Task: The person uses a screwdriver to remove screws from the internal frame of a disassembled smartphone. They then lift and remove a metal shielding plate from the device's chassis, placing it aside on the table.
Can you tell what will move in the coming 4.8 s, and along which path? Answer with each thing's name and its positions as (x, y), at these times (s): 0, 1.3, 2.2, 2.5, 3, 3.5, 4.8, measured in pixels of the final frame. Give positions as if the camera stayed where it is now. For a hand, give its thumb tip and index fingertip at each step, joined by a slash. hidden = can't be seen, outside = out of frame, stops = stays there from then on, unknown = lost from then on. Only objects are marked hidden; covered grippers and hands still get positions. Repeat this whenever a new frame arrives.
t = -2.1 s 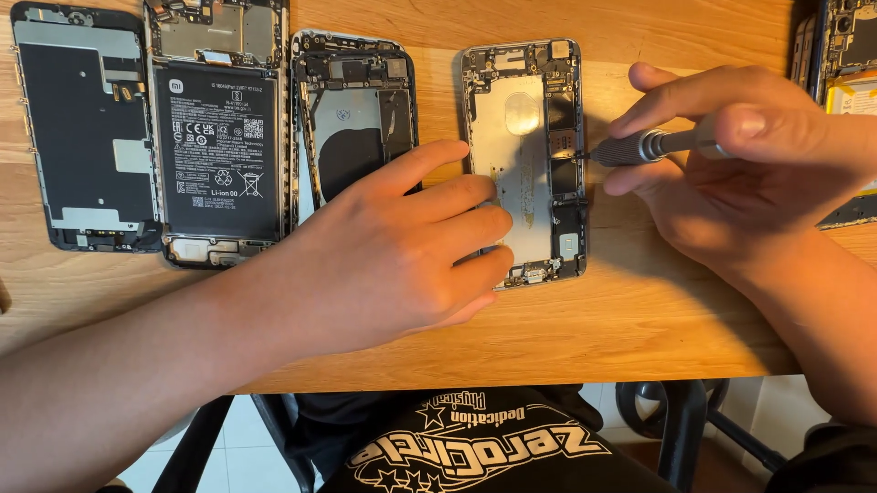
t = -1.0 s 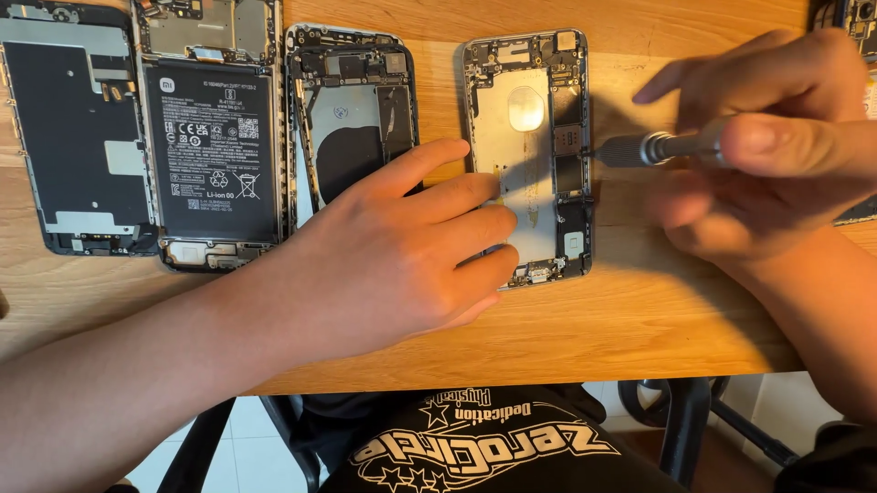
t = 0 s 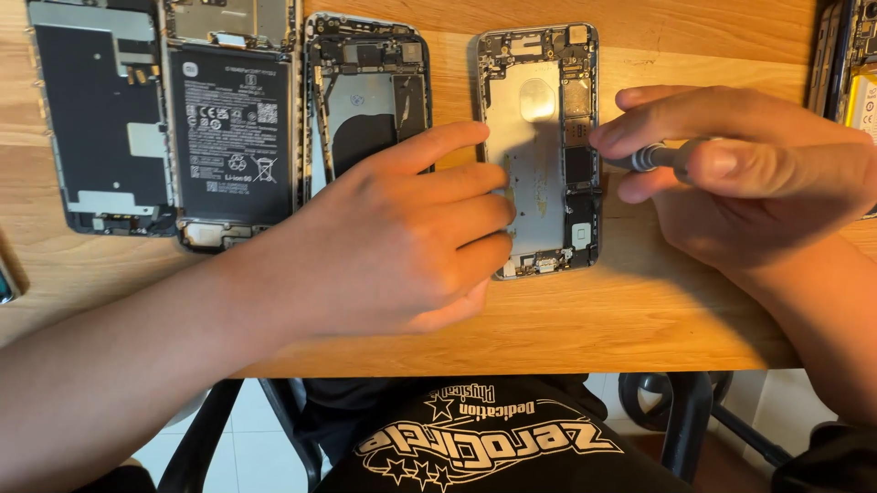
silver precision screwdriver: (652, 157) (615, 142) (623, 175) (621, 177) (627, 181) (633, 181) (659, 189)
left hand: (491, 243)/(474, 248) (461, 163)/(478, 176) (513, 202)/(488, 198) (521, 203)/(493, 199) (520, 207)/(494, 207) (530, 210)/(503, 204) (545, 218)/(500, 207)
right hand: (653, 165)/(723, 139) (617, 145)/(714, 72) (595, 177)/(659, 130) (602, 180)/(624, 165) (595, 188)/(668, 134) (607, 201)/(698, 121) (636, 194)/(617, 172)

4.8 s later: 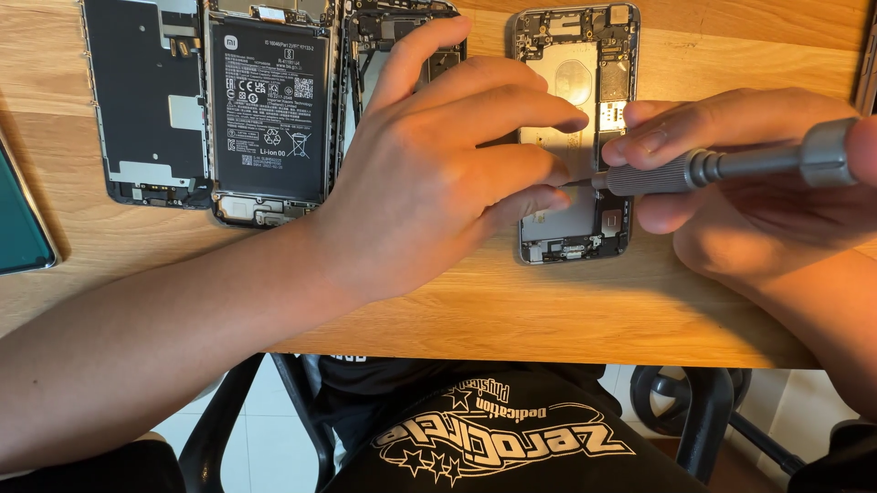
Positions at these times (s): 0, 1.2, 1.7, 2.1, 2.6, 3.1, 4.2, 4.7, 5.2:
silver precision screwdriver: (703, 168) (708, 169) (710, 191) (711, 182) (723, 175) (759, 156) (725, 151) (714, 154) (710, 167)
left hand: (587, 192)/(537, 182) (570, 188)/(547, 187) (574, 183)/(559, 189) (574, 187)/(558, 193) (578, 191)/(547, 175) (530, 199)/(507, 220) (515, 198)/(505, 212) stops
right hand: (677, 174)/(659, 150) (658, 178)/(661, 156) (655, 215)/(663, 166) (659, 191)/(674, 175) (662, 181)/(674, 167) (740, 155)/outside (712, 159)/(832, 113) (722, 205)/(806, 133) (725, 168)/(803, 144)

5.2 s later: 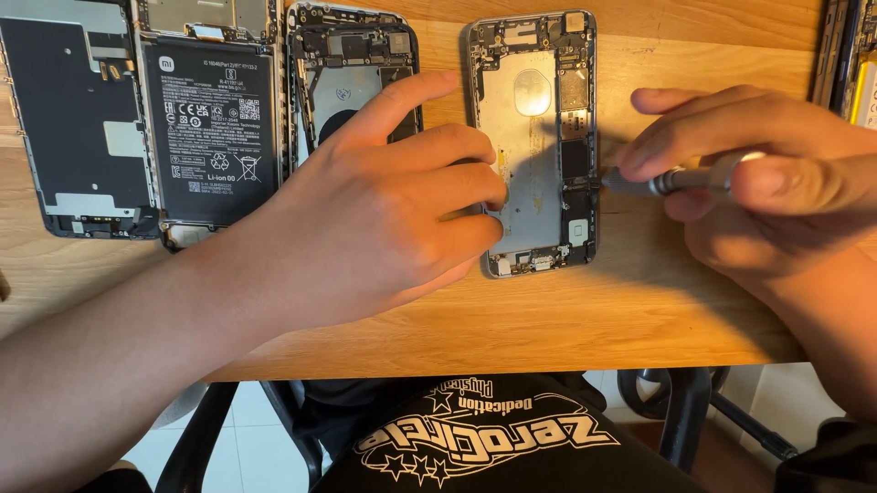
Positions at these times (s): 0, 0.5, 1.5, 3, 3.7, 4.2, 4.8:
silver precision screwdriver: (667, 181) (662, 173) (668, 141) (680, 165) (674, 169) (679, 166) (747, 127)
left hand: (478, 212)/(470, 230) (471, 183)/(460, 190) (502, 208)/(507, 195) (529, 228)/(517, 203) (530, 217)/(510, 210) (526, 212)/(508, 210) (486, 231)/(478, 229)
right hand: (685, 178)/(751, 165) (633, 191)/(735, 146) (612, 168)/(836, 56) (630, 198)/(868, 102) (627, 182)/(809, 107) (632, 189)/(866, 94) (697, 139)/(683, 123)

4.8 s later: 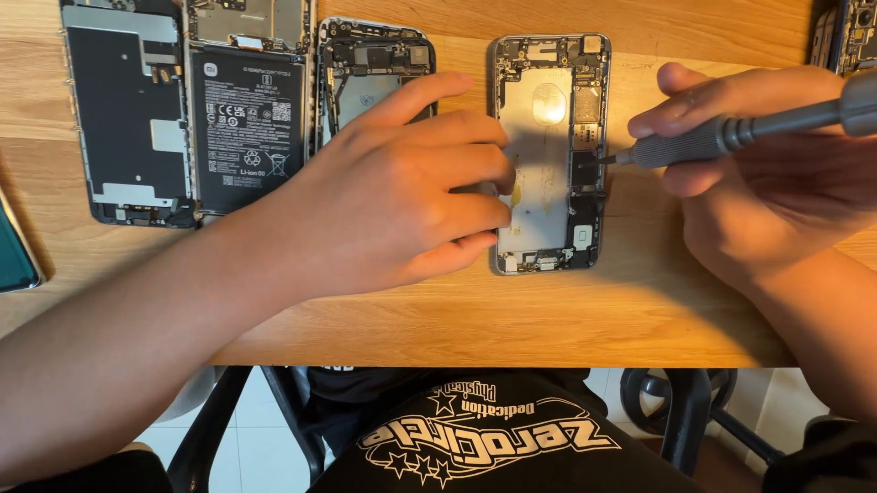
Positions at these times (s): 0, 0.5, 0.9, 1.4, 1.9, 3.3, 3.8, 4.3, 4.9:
silver precision screwdriver: (732, 134) (680, 159) (642, 187) (646, 174) (639, 182) (586, 248) (572, 265) (575, 280) (572, 284)
open silver phone chassis with empty battery bay: (550, 155) (534, 139) (531, 135) (532, 139) (534, 140) stops
left hand: (497, 225)/(490, 222) (491, 216)/(480, 201) (489, 216)/(476, 201) (493, 222)/(479, 203) (486, 190)/(476, 176) (478, 188)/(462, 179) stops
right hand: (688, 144)/(676, 131) (662, 159)/(781, 123) (633, 230)/(718, 163) (624, 209)/(731, 133) (618, 214)/(718, 146) (635, 256)/(566, 248) (621, 300)/(579, 235) (612, 334)/(598, 268) (609, 325)/(553, 275)

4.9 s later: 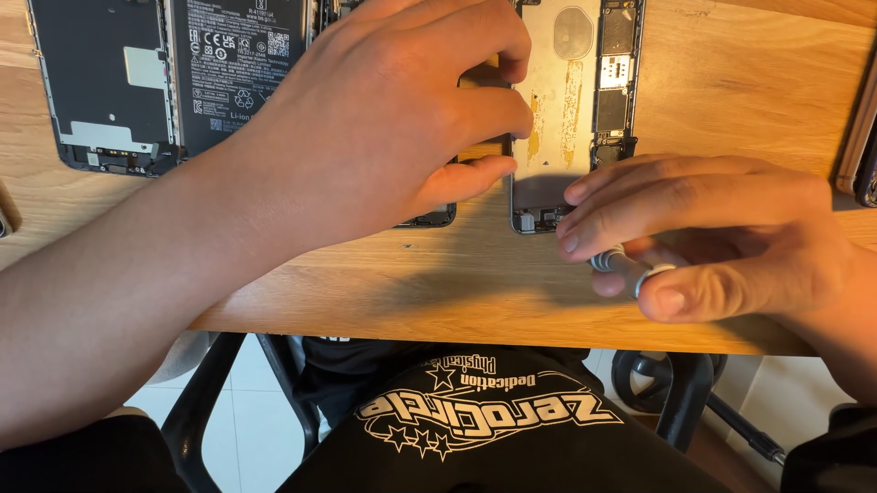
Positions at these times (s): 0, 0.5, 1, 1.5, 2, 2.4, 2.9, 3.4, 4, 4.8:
silver precision screwdriver: (608, 260) (679, 171) (653, 126) (703, 109) (716, 113) (727, 25) (652, 10) (711, 3) (710, 31) (708, 58)
left hand: (501, 140)/(493, 133) (519, 167)/(508, 132) (528, 179)/(528, 142) (554, 192)/(539, 190) (551, 183)/(535, 193) (537, 153)/(524, 174) (535, 154)/(525, 171) (546, 131)/(524, 110) (561, 140)/(540, 133) (576, 130)/(552, 132)
right hand: (651, 307)/(584, 249) (677, 203)/(830, 120) (631, 135)/(757, 56) (667, 160)/(826, 35) (671, 167)/(861, 24) (656, 73)/outside (607, 53)/outside (647, 62)/outside (655, 97)/outside (662, 107)/outside

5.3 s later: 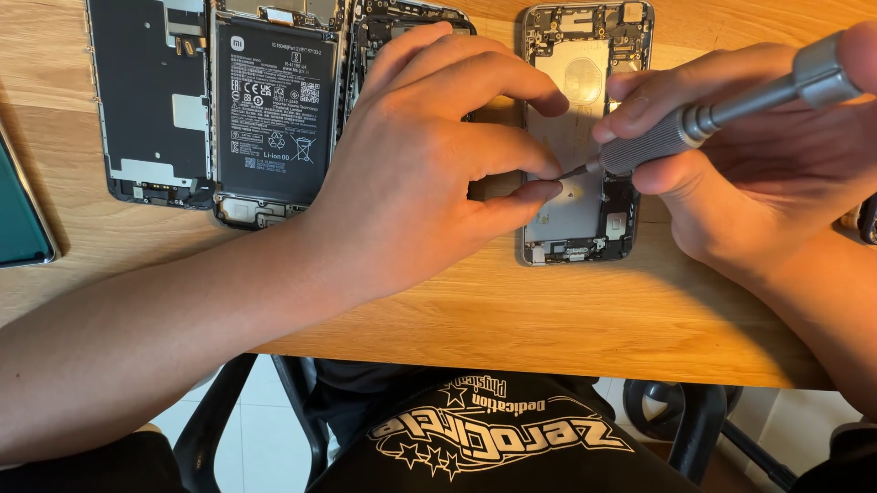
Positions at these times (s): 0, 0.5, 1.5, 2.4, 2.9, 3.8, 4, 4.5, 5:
silver precision screwdriver: (696, 122) (719, 101) outside (717, 54) (707, 60) (718, 57) (704, 79) (713, 60) (638, 220)
open silver phone chassis with empty battery bay: (582, 133) (582, 133) (590, 159) (596, 195) (596, 196) (596, 197) (596, 197) (595, 200) (583, 181)
left hand: (575, 185)/(552, 187) (564, 196)/(549, 169) (558, 205)/(572, 47) (535, 201)/(508, 232) (542, 203)/(519, 226) (545, 201)/(516, 228) (548, 202)/(515, 229) (539, 203)/(515, 230) (523, 180)/(505, 220)
right hand: (651, 160)/(681, 89) (672, 153)/(668, 105) outside (692, 61)/outside (678, 71)/(813, 3) (737, 58)/(853, 5) (710, 67)/(813, 31) (691, 59)/(847, 11) (678, 247)/(659, 220)

